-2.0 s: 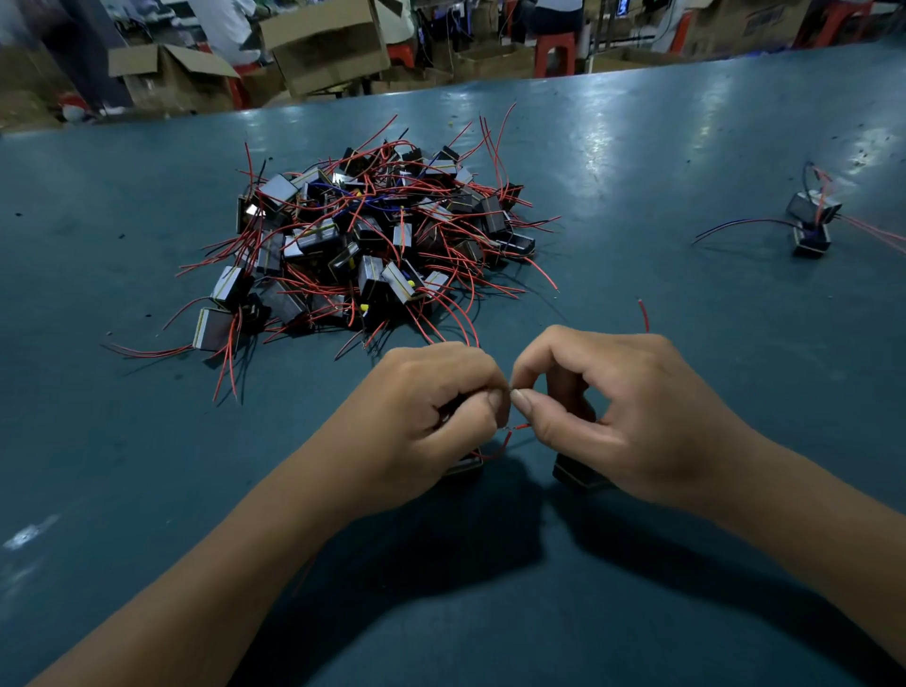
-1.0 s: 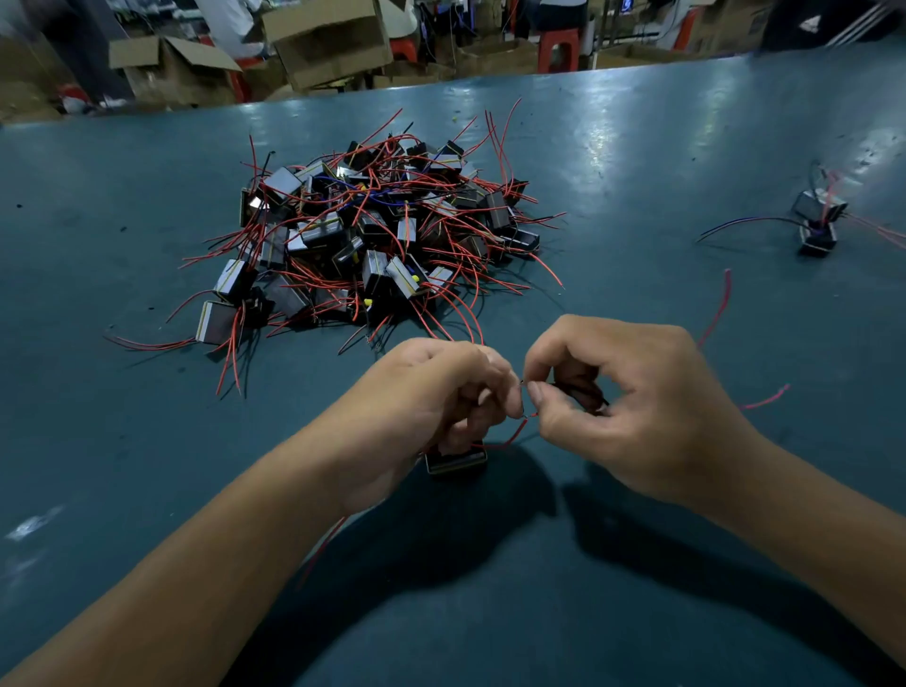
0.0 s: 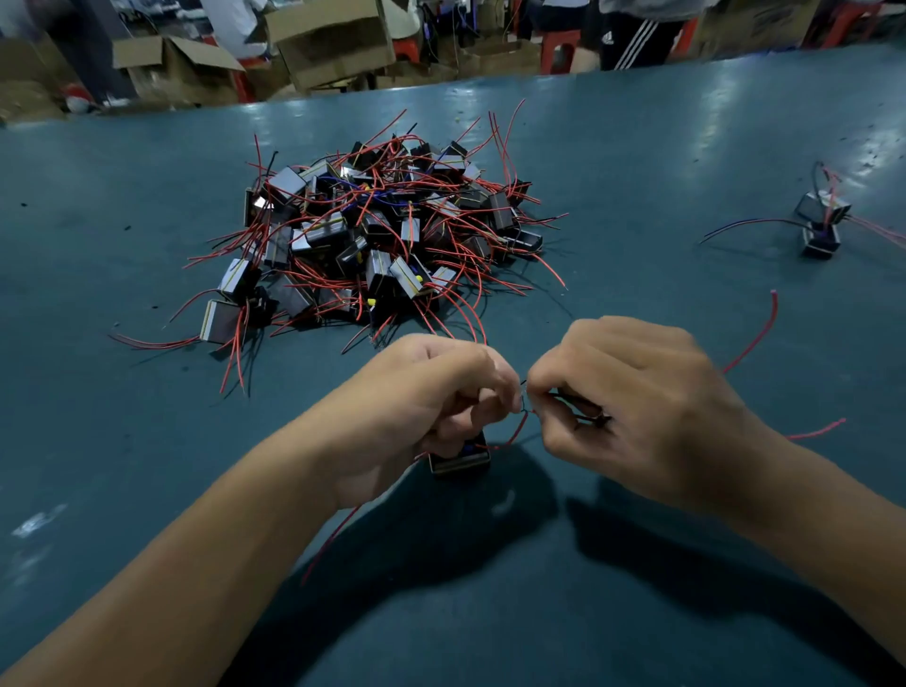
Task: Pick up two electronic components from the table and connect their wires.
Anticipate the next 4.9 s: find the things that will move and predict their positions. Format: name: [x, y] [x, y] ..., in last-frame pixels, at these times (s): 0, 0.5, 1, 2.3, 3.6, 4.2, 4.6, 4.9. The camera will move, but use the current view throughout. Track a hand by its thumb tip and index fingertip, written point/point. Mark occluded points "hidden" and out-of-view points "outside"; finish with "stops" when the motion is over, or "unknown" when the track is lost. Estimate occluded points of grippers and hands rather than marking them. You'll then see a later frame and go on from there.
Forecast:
small black electronic module with red wires: [459, 455] [471, 458] [470, 459] [475, 467] [462, 454] [476, 474] [459, 455] [461, 458]
small black electronic module with red wires: [587, 411] hidden hidden hidden hidden [613, 470] [601, 401] [603, 419]
left hand: [504, 396]/[508, 417] [511, 398]/[512, 412] [511, 382]/[511, 394] [509, 387]/[509, 404] [517, 392]/[527, 411] [499, 356]/[492, 375] [502, 369]/[514, 413] [510, 399]/[515, 418]
right hand: [543, 361]/[547, 383] [534, 360]/[528, 377] [537, 374]/[539, 387] [538, 364]/[547, 379] [546, 352]/[559, 384] [547, 380]/[552, 392] [543, 380]/[545, 391] [543, 359]/[548, 384]

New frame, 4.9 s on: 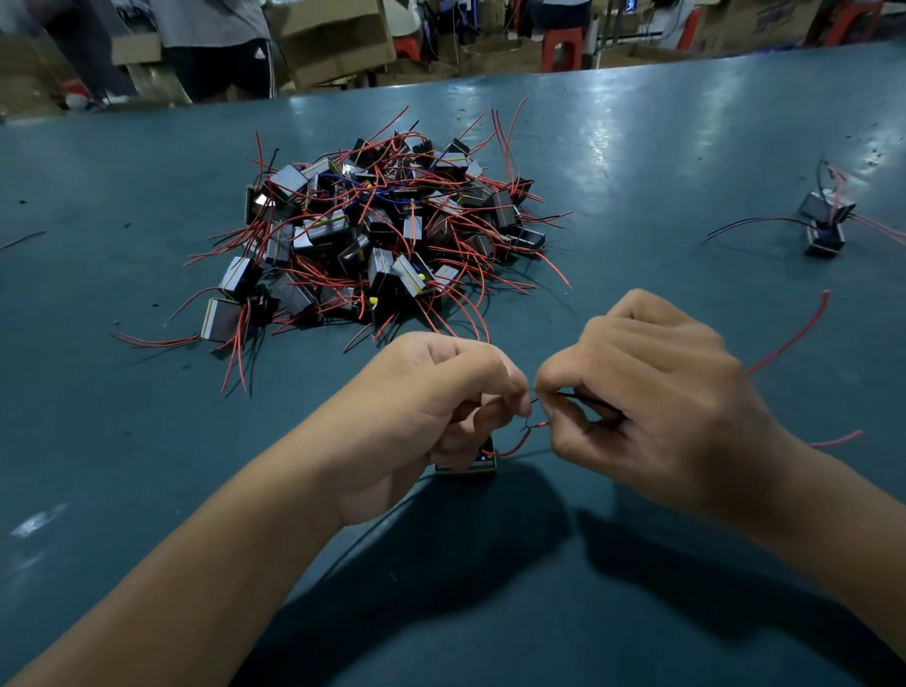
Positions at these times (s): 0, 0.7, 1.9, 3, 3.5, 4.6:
small black electronic module with red wires: [610, 420] [615, 466] [606, 462] [584, 451] [583, 451] [579, 434]
left hand: [517, 399]/[522, 418] [522, 370]/[513, 390] [514, 385]/[523, 392] [517, 368]/[511, 391] [519, 370]/[512, 392] [523, 352]/[509, 364]
right hand: [550, 358]/[554, 384] [550, 384]/[552, 393] [552, 391]/[550, 399] [539, 361]/[534, 366] [533, 359]/[531, 367] [522, 373]/[530, 385]

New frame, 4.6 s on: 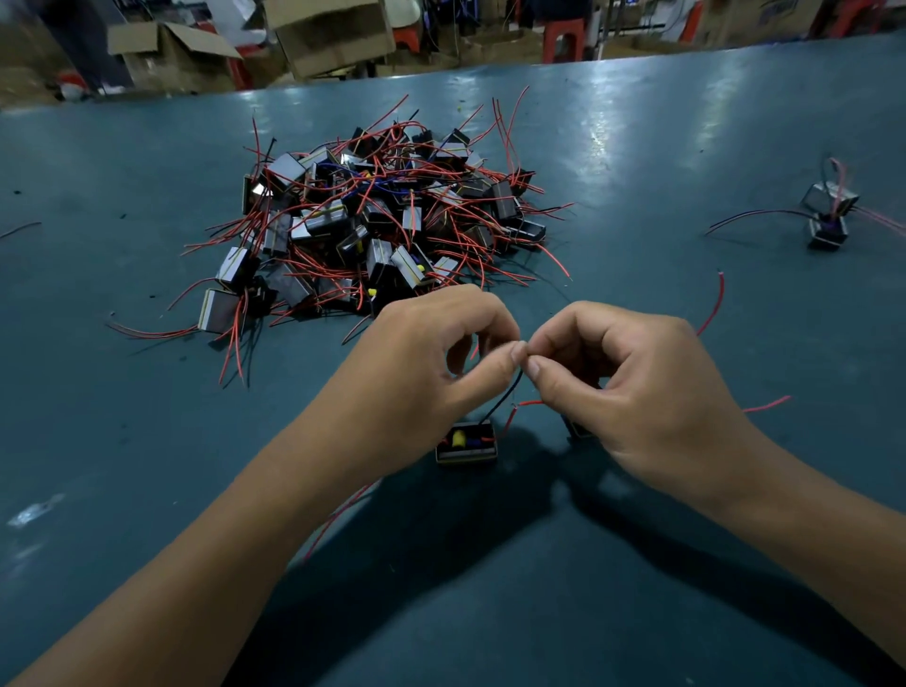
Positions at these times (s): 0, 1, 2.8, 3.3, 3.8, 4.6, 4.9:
small black electronic module with red wires: [579, 425] [573, 425] [591, 403] [595, 398] [594, 396] [577, 422] [578, 421]
left hand: [523, 342]/[508, 354] [506, 346]/[509, 343] [509, 365]/[495, 361] [515, 344]/[511, 374] [510, 333]/[506, 367] [513, 362]/[510, 378] [512, 364]/[508, 377]
right hand: [522, 363]/[530, 375] [529, 372]/[528, 379] [517, 385]/[518, 390] [527, 367]/[533, 374] [528, 362]/[535, 371] [534, 361]/[515, 336] [531, 361]/[528, 353]

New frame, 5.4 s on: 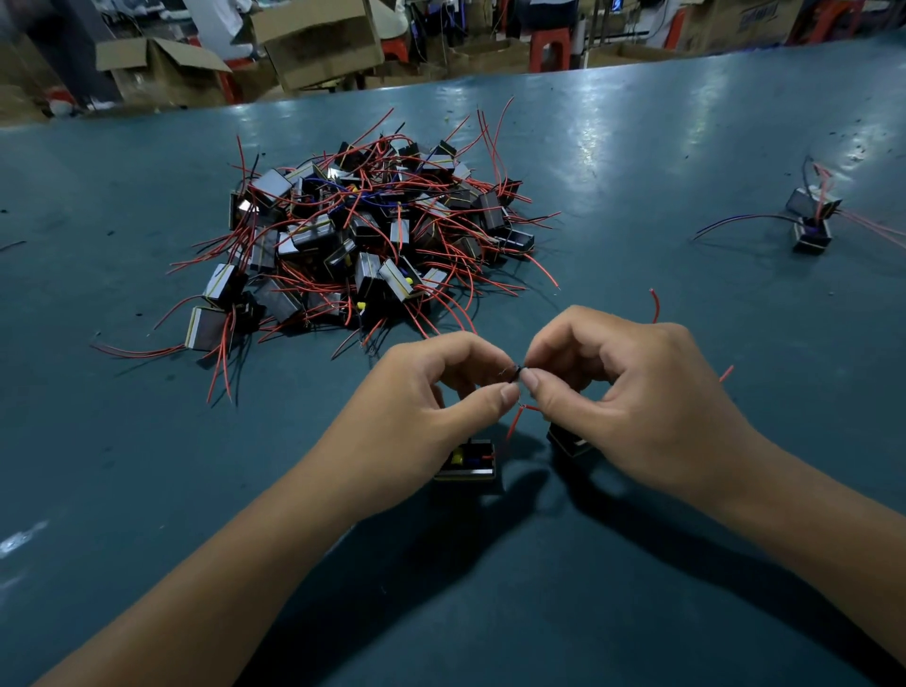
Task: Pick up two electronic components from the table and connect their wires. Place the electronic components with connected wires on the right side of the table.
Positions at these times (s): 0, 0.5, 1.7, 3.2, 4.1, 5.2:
small black electronic module with red wires: [467, 460] [464, 450] [459, 437] [467, 428] [502, 427] [757, 213]
small black electronic module with red wires: [572, 438] [580, 435] [575, 406] [519, 398] [512, 396] [803, 207]
left hand: [521, 391]/[520, 385] [490, 362]/[480, 373] [492, 452]/[476, 396] [460, 476]/[478, 406] [492, 453]/[479, 418] [475, 377]/[480, 387]
right hand: [524, 375]/[536, 377] [540, 352]/[547, 357] [549, 409]/[577, 388] [650, 276]/[622, 285] [484, 453]/[499, 382] [793, 248]/[842, 193]

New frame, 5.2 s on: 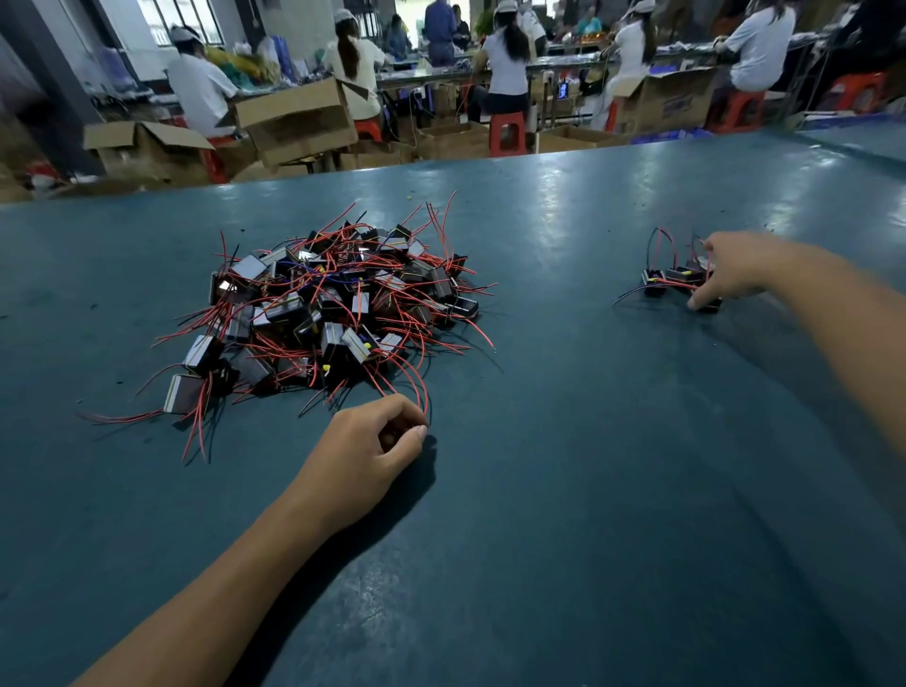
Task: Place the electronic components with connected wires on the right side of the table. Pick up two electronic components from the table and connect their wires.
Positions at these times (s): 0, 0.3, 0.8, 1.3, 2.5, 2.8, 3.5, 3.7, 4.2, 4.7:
small black electronic module with red wires: [355, 344] [355, 344] [355, 344] [363, 345] [407, 424] [415, 448] [423, 456] [427, 467] [405, 456] [376, 453]
left hand: [422, 427]/[425, 436] [424, 427]/[425, 437] [405, 389]/[377, 424] [416, 401]/[405, 415] [387, 383]/[388, 396] [410, 407]/[411, 413] [424, 434]/[443, 426] [423, 431]/[440, 429] [415, 419]/[430, 426] [367, 390]/[389, 370]
right hand: [683, 309]/[716, 265] [665, 239]/[660, 220] [394, 320]/[415, 324] [366, 335]/[403, 319] [447, 436]/[457, 450] [440, 434]/[455, 452] [442, 415]/[447, 431] [448, 409]/[452, 422] [457, 393]/[460, 406] [458, 395]/[465, 410]

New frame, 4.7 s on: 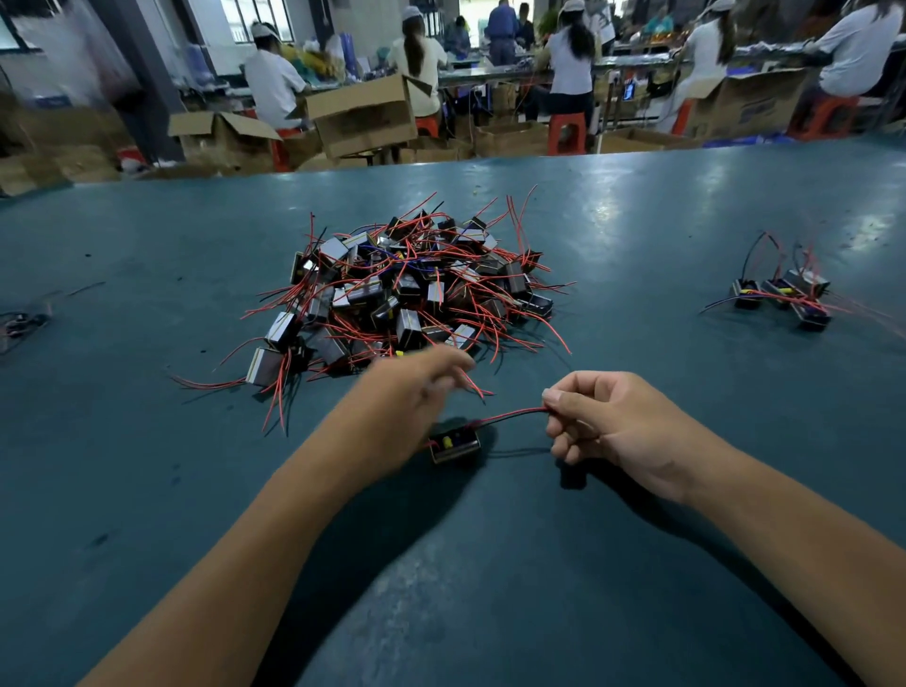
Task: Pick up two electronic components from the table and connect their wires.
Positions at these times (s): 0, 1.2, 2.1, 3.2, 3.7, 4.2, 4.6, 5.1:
small black electronic module with red wires: [263, 367] [282, 304] [520, 413] [581, 390] [588, 388] [597, 439] [595, 430] [541, 422]
left hand: [448, 378]/[471, 361] [307, 282]/[284, 268] [502, 420]/[518, 397] [446, 382]/[459, 354] [431, 367]/[437, 357] [434, 375]/[444, 376] [453, 385]/[462, 387] [505, 427]/[508, 421]
right hand: [541, 392]/[548, 409] [516, 430]/[525, 443] [532, 385]/[531, 389] [589, 377]/[589, 381] [609, 369]/[606, 348] [617, 383]/[618, 375] [591, 441]/[576, 415] [537, 446]/[545, 418]

